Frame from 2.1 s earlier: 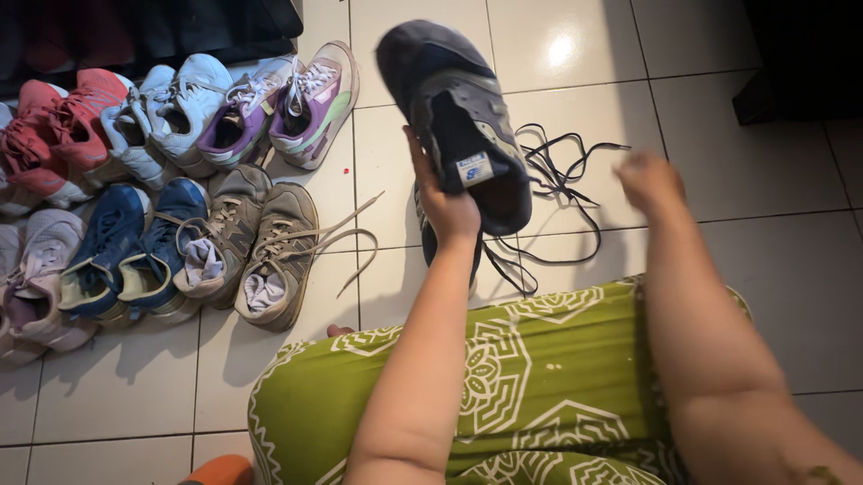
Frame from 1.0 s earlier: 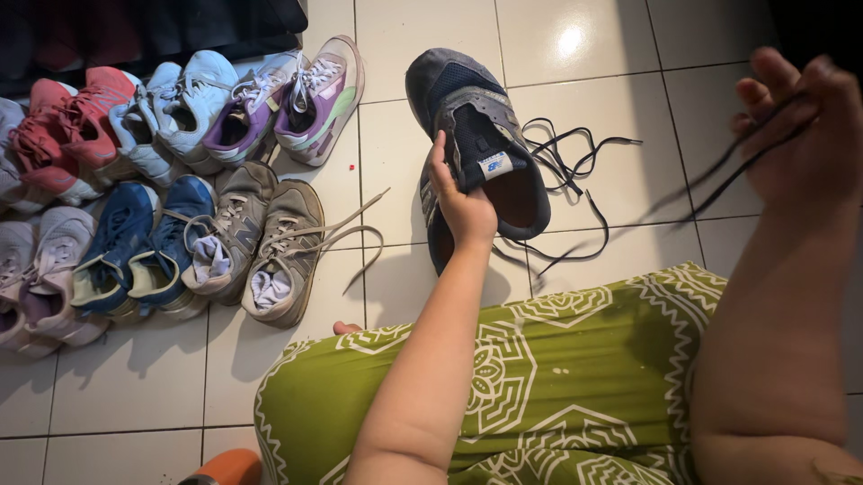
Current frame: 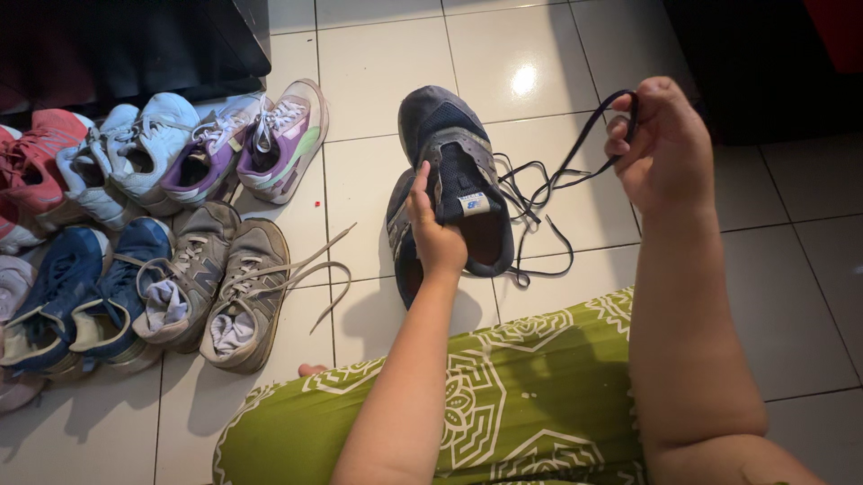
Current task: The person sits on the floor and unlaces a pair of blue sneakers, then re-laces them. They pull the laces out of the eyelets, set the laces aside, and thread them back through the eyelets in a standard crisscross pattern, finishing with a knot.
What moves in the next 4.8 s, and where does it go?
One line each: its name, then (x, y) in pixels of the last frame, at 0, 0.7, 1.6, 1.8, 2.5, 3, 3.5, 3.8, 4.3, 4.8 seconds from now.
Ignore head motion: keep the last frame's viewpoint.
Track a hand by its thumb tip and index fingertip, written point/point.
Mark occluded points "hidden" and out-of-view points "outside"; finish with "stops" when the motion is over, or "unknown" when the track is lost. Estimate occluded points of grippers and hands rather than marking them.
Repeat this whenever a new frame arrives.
navy and grey sneaker: (456, 178) (462, 181) (465, 183) (475, 197) (504, 182) (507, 228) (507, 242) (502, 229) (478, 195) (475, 178)
navy shoelace: (573, 164) (547, 202) (526, 217) (528, 200) (594, 206) (545, 173) (549, 146) (570, 111) (622, 209) (501, 311)
left hand: (444, 215)/(428, 163) (449, 218)/(432, 165) (454, 207)/(438, 161) (455, 229)/(460, 168) (467, 204)/(484, 182) (498, 209)/(556, 195) (494, 220)/(538, 187) (476, 219)/(509, 174) (451, 205)/(452, 196) (444, 202)/(446, 202)
right hand: (653, 89)/(655, 91) (574, 139)/(563, 120) (538, 169)/(521, 175) (570, 158)/(558, 164) (672, 127)/(652, 107) (574, 109)/(553, 110) (611, 51)/(600, 37) (676, 8)/(674, 19) (643, 99)/(644, 115) (510, 194)/(531, 190)

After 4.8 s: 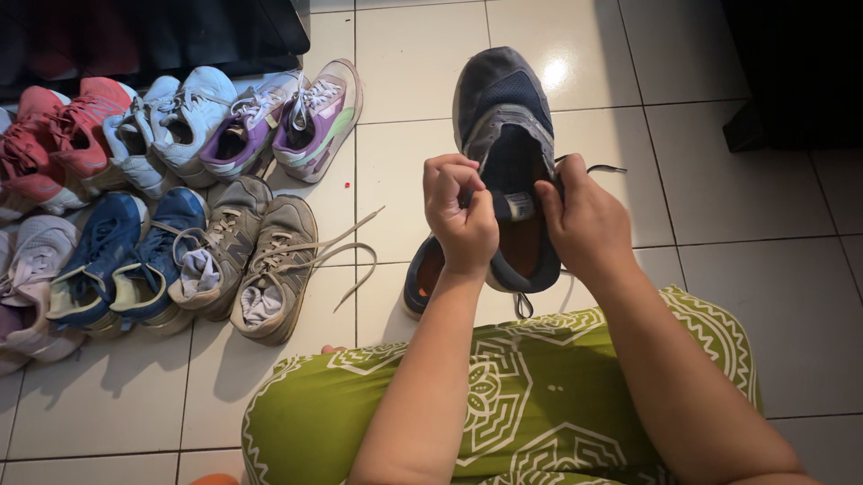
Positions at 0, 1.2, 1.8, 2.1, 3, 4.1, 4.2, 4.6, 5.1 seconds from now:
navy and grey sneaker: (508, 167) (476, 149) (497, 146) (503, 146) (523, 152) (530, 145) (527, 148) (532, 154) (533, 198)
navy shoelace: (526, 302) (540, 213) (559, 210) (563, 213) (574, 191) (575, 180) (575, 180) (588, 215) (575, 174)
left hand: (477, 190)/(480, 189) (502, 160)/(512, 142) (520, 174)/(534, 141) (537, 172)/(543, 153) (536, 174)/(543, 150) (533, 179)/(523, 157) (535, 186)/(530, 164) (549, 184)/(552, 174) (527, 182)/(507, 177)
right hand: (543, 185)/(563, 183) (547, 186)/(547, 194) (594, 145)/(600, 112) (597, 136)/(585, 144) (573, 153)/(579, 153) (563, 159)/(578, 153) (563, 162)/(580, 154) (573, 167)/(588, 162) (538, 168)/(555, 165)

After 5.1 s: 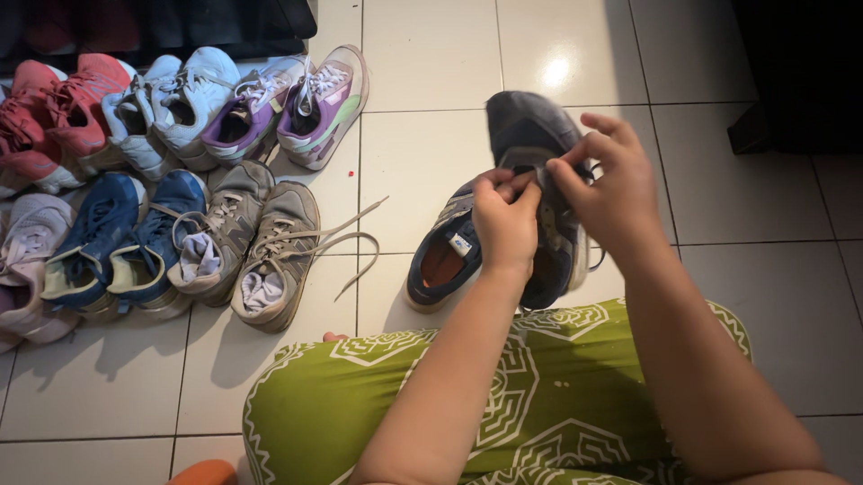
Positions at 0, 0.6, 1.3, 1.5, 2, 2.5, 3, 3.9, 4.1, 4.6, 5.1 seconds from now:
navy and grey sneaker: (543, 195) (543, 176) (553, 162) (569, 159) (590, 160) (564, 182) (563, 174) (557, 197) (557, 195) (574, 206) (567, 212)
navy shoelace: (589, 172) (591, 198) (593, 226) (590, 222) (567, 189) (542, 151) (587, 108) (619, 130) (624, 120) (629, 145) (673, 99)
left hand: (538, 179)/(517, 172) (546, 176)/(542, 175) (554, 163)/(553, 166) (542, 146)/(540, 151) (573, 179)/(536, 120) (543, 164)/(537, 145) (531, 171)/(528, 144) (536, 176)/(532, 157) (533, 176)/(535, 153) (546, 187)/(555, 171) (541, 192)/(547, 174)
right hand: (552, 165)/(569, 163) (563, 166)/(576, 175) (597, 155)/(630, 132) (621, 152)/(639, 121) (650, 146)/(663, 119) (557, 154)/(567, 135) (592, 120)/(610, 124) (610, 111)/(601, 123) (653, 90)/(648, 102) (651, 103)/(649, 127) outside/(780, 9)

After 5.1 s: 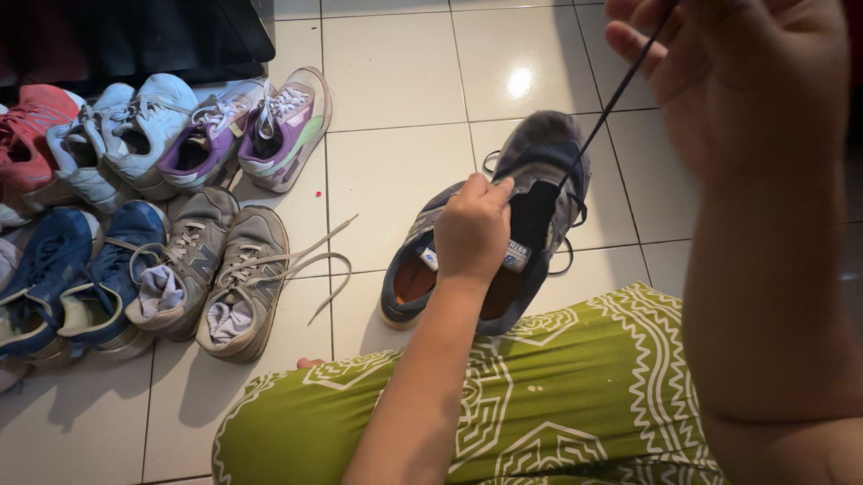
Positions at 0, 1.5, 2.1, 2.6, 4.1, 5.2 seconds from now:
navy and grey sneaker: (531, 220) (517, 208) (515, 209) (514, 205) (496, 190) (524, 178)
navy shoelace: (607, 110) (521, 175) (510, 175) (507, 169) (508, 170) (435, 174)
left hand: (505, 202)/(510, 184) (493, 186)/(491, 164) (492, 184)/(491, 169) (492, 180)/(492, 161) (476, 152)/(477, 153) (306, 146)/(273, 138)
right hand: (712, 7)/(688, 27) (521, 186)/(529, 184) (512, 178)/(516, 179) (515, 175)/(519, 175) (509, 192)/(518, 171) (558, 211)/(575, 153)

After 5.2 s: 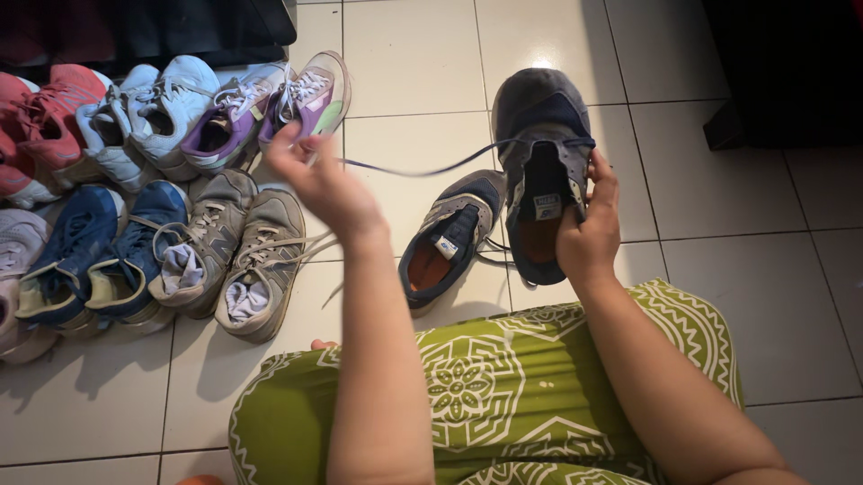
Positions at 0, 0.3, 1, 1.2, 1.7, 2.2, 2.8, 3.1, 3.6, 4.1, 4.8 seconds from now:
navy and grey sneaker: (542, 172) (540, 171) (530, 177) (529, 176) (527, 178) (541, 174) (535, 174) (534, 176) (538, 173) (545, 169) (564, 166)
navy shoelace: (452, 164) (569, 139) (557, 143) (497, 158) (503, 156) (509, 149) (504, 148) (496, 154) (506, 149) (492, 141) (485, 143)
left hand: (323, 129)/(290, 120) (515, 161)/(505, 142) (491, 150)/(488, 149) (490, 164)/(490, 149) (497, 159)/(498, 162) (494, 164)/(491, 144) (497, 147)/(500, 151) (489, 152)/(488, 156) (497, 142)/(505, 147) (461, 138)/(468, 153) (431, 148)/(436, 162)
right hand: (575, 208)/(597, 149) (573, 209)/(596, 149) (570, 208)/(595, 149) (569, 208)/(597, 149) (567, 210)/(595, 151) (578, 209)/(606, 149) (578, 211)/(596, 149) (577, 212)/(596, 150) (579, 209)/(602, 146) (585, 202)/(617, 141) (607, 199)/(637, 136)

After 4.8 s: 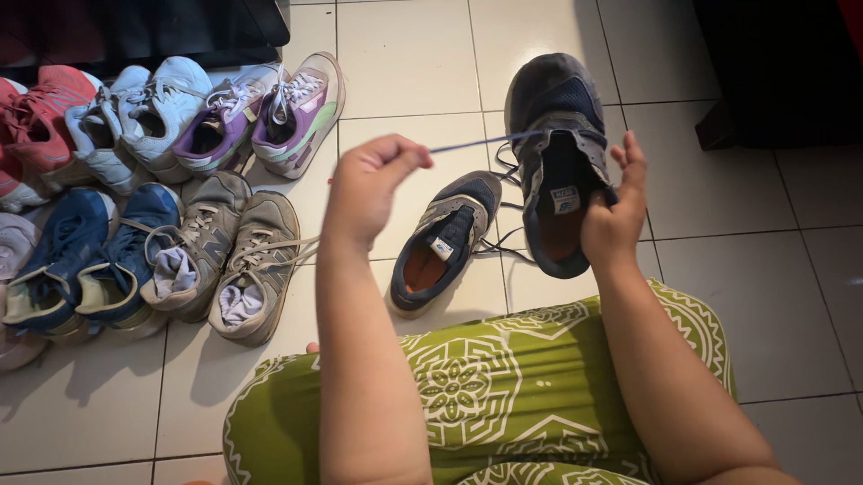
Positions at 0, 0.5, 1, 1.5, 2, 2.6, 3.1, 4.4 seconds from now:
navy and grey sneaker: (558, 164) (562, 164) (565, 164) (569, 162) (563, 171) (535, 202) (525, 203) (520, 220)
navy shoelace: (479, 141) (452, 129) (441, 133) (418, 128) (396, 134) (412, 139) (396, 137) (408, 144)
left hand: (426, 147)/(431, 161) (343, 125)/(355, 138) (306, 127)/(318, 142) (226, 123)/(263, 159) (175, 144)/(235, 183) (273, 135)/(306, 146) (213, 139)/(261, 142) (216, 129)/(251, 142)
right hand: (601, 196)/(629, 133) (598, 195)/(622, 139) (600, 198)/(624, 143) (602, 197)/(623, 142) (595, 201)/(608, 154) (564, 219)/(573, 186) (546, 226)/(567, 188) (565, 165)/(578, 176)

